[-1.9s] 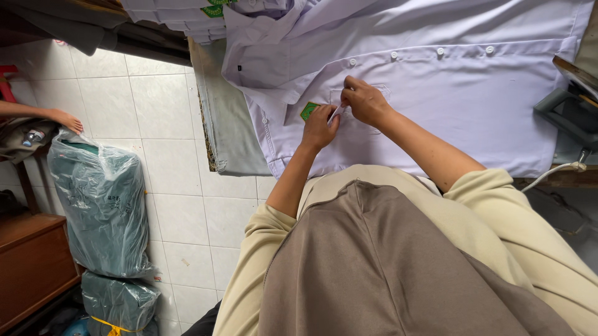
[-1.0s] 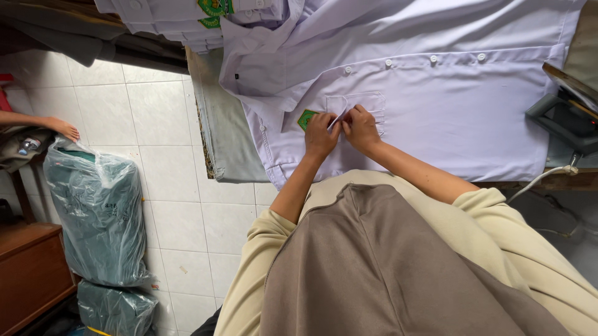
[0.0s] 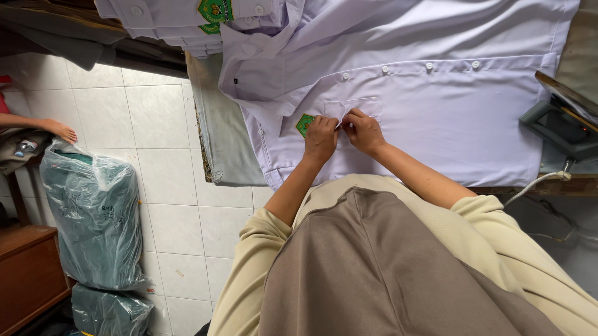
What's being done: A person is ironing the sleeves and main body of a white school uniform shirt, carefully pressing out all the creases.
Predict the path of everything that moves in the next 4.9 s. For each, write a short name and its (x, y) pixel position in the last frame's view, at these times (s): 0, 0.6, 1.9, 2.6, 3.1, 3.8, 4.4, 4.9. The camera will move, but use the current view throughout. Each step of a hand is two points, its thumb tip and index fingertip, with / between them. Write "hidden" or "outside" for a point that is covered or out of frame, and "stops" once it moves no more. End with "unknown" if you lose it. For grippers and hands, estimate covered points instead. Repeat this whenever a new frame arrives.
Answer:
left hand: (339, 129)/(337, 126) (335, 130)/(334, 128) (337, 124)/(332, 135) (341, 144)/(336, 141) (335, 127)/(336, 124) stops

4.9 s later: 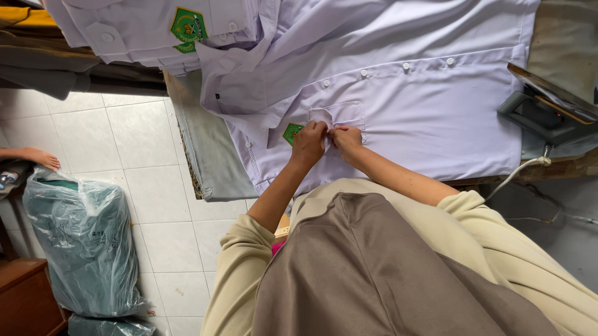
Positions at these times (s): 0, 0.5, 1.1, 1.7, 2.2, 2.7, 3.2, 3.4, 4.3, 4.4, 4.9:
right hand: (329, 134)/(330, 131) (329, 133)/(334, 134) (328, 133)/(332, 131) (328, 133)/(332, 130) (331, 132)/(334, 127) (330, 130)/(328, 129) (324, 126)/(326, 127) (322, 124)/(321, 121) (435, 100)/(433, 97) (470, 95)/(473, 89) (472, 87)/(473, 90)

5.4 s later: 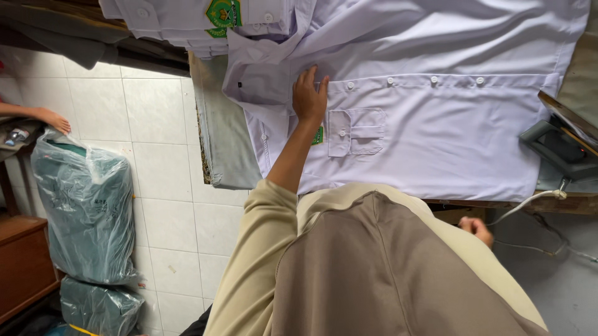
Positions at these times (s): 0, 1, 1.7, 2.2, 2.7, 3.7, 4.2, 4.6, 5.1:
white school uniform shirt with green badge: (404, 87) (389, 88) (351, 122) (352, 121) (360, 111) (372, 107) (372, 109) stops
left hand: (327, 80)/(317, 69) (267, 228)/(268, 233) (266, 244)/(262, 238) (235, 190)/(236, 186) (259, 155)/(251, 142) (256, 137)/(259, 132) (255, 141)/(258, 138) (254, 145)/(254, 139) (255, 139)/(253, 135)
right hand: (465, 214)/(463, 217) (403, 186)/(411, 182) (275, 197)/(261, 200) (250, 175)/(257, 167) (276, 119)/(267, 118) (259, 141)/(262, 136) (260, 142)/(261, 139) (262, 139)/(264, 135) (263, 139)/(262, 132)

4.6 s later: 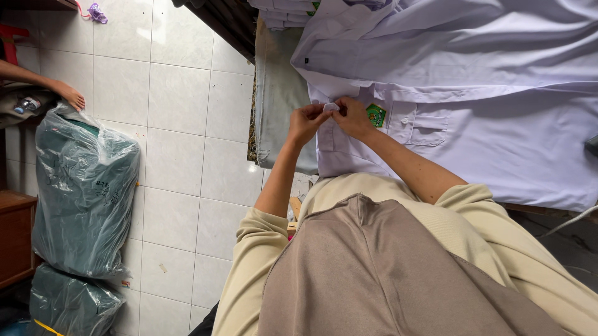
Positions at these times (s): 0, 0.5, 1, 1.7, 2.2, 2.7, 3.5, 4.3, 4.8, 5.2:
white school uniform shirt with green badge: (453, 93) (451, 95) (450, 93) (452, 91) (455, 91) (461, 89) (457, 92) (465, 95) (458, 96) (468, 85)
dark gray electric iron: (592, 146) (592, 146) (592, 146) (592, 146) (592, 146) (592, 146) (592, 146) (592, 146) outside outside
left hand: (331, 110)/(328, 106) (325, 108)/(324, 103) (324, 109)/(318, 106) (322, 106)/(316, 104) (327, 107)/(322, 109) (322, 108)/(319, 109) (326, 106)/(321, 102) (327, 127)/(320, 135) (311, 135)/(303, 144) (324, 146)/(317, 159)
right hand: (332, 109)/(333, 107) (333, 110)/(332, 103) (331, 112)/(332, 109) (331, 113)/(332, 110) (331, 113)/(335, 109) (331, 116)/(336, 110) (337, 108)/(338, 107) outside/(592, 179) outside (597, 157)/outside

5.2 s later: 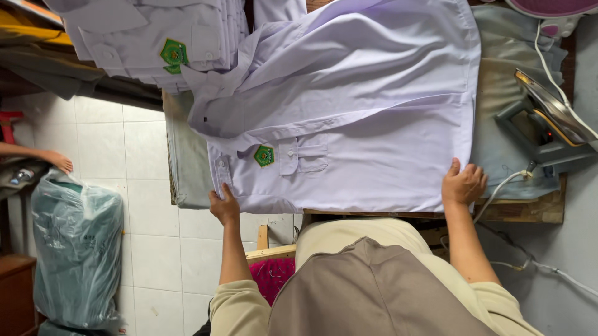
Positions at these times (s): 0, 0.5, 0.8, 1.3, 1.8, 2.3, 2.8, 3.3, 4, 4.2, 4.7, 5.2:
white school uniform shirt with green badge: (346, 112) (349, 132) (339, 129) (340, 126) (340, 119) (350, 138) (349, 144) (354, 140) (348, 133) (347, 132) (346, 132) (348, 139)
left hand: (224, 186)/(223, 197) (229, 211)/(227, 217) (200, 167)/(193, 168) (231, 113)/(194, 98) (200, 147)/(184, 131) (206, 152)/(202, 144) (236, 110)/(229, 99) (241, 89)/(240, 92) (220, 192)/(203, 204) (232, 200)/(223, 214) (234, 203)/(218, 206) (221, 208)/(222, 220)
right hand: (458, 160)/(467, 174) (469, 197)/(482, 214) (442, 100)/(447, 98) (367, 10)/outside (499, 13)/(507, 6) (468, 157)/(459, 147) (467, 70)/(474, 57) (481, 20)/(490, 19) (456, 161)/(478, 159) (461, 157)/(476, 164) (474, 155)/(480, 164) (477, 174)/(479, 183)

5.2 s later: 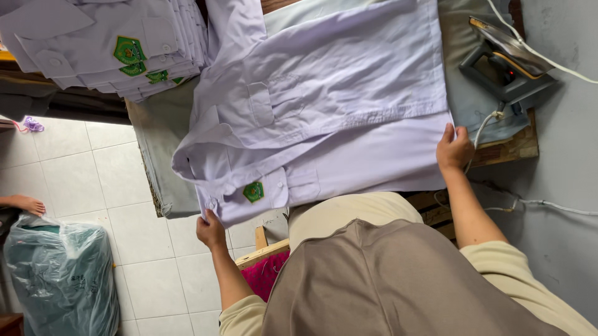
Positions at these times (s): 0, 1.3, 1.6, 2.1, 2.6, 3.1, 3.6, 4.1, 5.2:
white school uniform shirt with green badge: (322, 117) (328, 128) (324, 125) (331, 125) (329, 123) (324, 122) (326, 122) (324, 128) (327, 130)
left hand: (208, 209)/(211, 222) (194, 155)/(199, 142) (183, 159)/(191, 142) (272, 157)/(266, 139) (258, 150)/(257, 152) (231, 157)/(228, 156) (245, 129)/(239, 146) (236, 166)/(239, 172) (235, 177)/(238, 180)
right hand: (450, 123)/(454, 132) (419, 110)/(419, 108) (452, 129)/(457, 137) (439, 129)/(446, 134) (435, 117)/(447, 118) (435, 114)/(446, 113) (440, 112)/(444, 116) (434, 117)/(444, 121) (446, 121)/(452, 118)

